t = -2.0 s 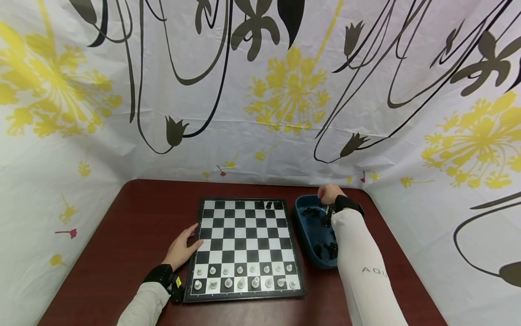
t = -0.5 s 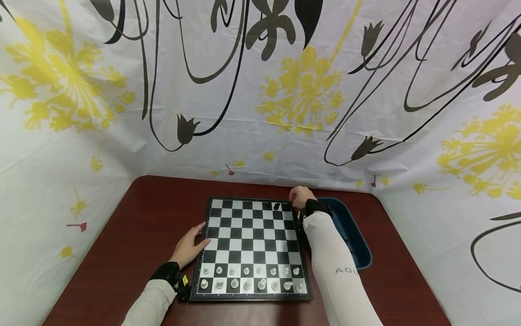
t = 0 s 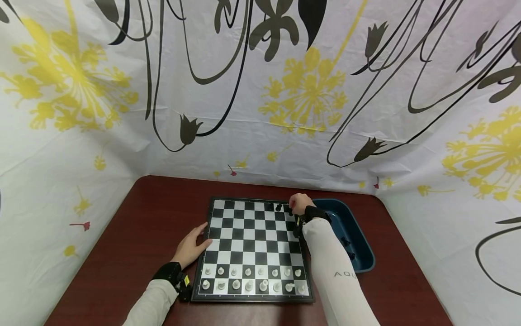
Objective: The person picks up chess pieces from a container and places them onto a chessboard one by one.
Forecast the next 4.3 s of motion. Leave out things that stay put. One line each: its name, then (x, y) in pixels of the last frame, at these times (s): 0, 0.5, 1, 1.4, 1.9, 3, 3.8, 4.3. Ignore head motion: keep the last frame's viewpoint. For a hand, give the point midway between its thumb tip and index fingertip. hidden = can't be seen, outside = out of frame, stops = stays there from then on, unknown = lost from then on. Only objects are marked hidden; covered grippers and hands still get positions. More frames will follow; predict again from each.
right hand: (296, 211) (295, 215) (296, 209) (307, 197) (333, 210) (348, 240) (349, 243) (350, 234)

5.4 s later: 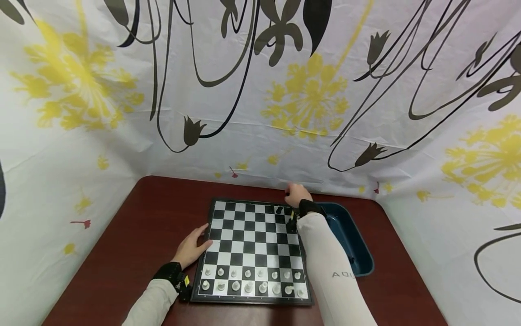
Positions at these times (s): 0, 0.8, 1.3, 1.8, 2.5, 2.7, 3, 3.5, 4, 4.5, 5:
black rook: (287, 193) (232, 205) (221, 205) stops
right hand: (289, 195) (234, 206) (223, 206) (222, 205) (268, 191) (286, 191) (310, 198) (332, 215) (335, 238) (341, 249) (344, 254)

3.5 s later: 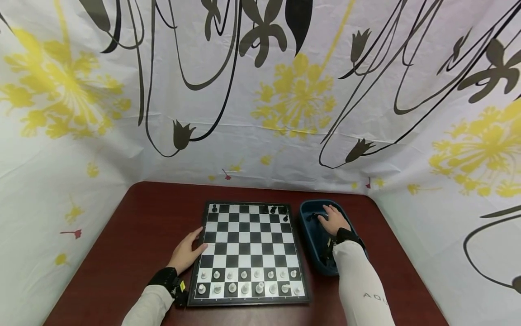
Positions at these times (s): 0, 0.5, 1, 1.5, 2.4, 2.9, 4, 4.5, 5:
black pawn: hidden hidden hidden hidden (329, 217) (314, 207) (273, 216) stops
right hand: (324, 213) (329, 235) (335, 247) (338, 251) (332, 223) (316, 209) (277, 218) (279, 217) (299, 204)

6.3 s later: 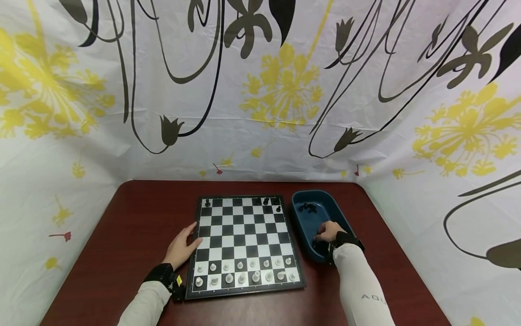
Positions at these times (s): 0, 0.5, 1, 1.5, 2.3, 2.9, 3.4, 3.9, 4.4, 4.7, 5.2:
black king: (316, 244) (316, 243) (317, 235) (320, 231) (324, 205) (299, 185) (273, 185) (253, 194) (246, 200) stops
right hand: (320, 239) (324, 243) (320, 237) (324, 235) (328, 207) (301, 183) (274, 184) (256, 194) (249, 197) (249, 198) (261, 190)

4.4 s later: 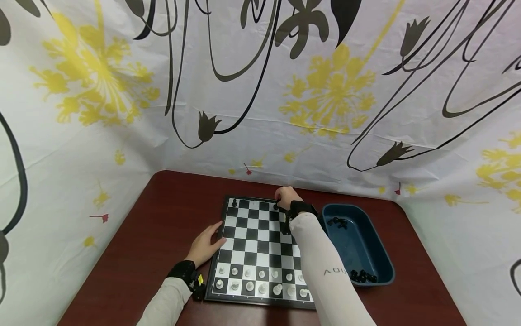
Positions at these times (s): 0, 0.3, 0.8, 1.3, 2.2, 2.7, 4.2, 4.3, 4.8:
left hand: (227, 231) (227, 231) (227, 231) (227, 231) (228, 233) (229, 235) (228, 241) stops
right hand: (279, 203) (279, 203) (293, 197) (281, 204) (289, 197) (327, 200) (352, 234) (350, 235) (345, 238)

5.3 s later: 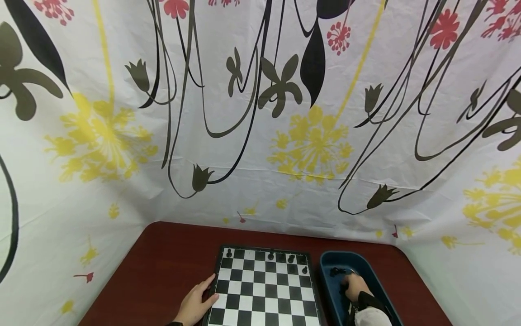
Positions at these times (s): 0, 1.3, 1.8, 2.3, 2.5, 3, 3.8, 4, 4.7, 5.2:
black pawn: hidden (352, 268) (349, 263) (328, 249) (313, 247) (289, 251) (281, 262) stops
right hand: (349, 292) (360, 278) (357, 264) (332, 251) (318, 249) (292, 252) (285, 262) (285, 262) (298, 245) (316, 243)

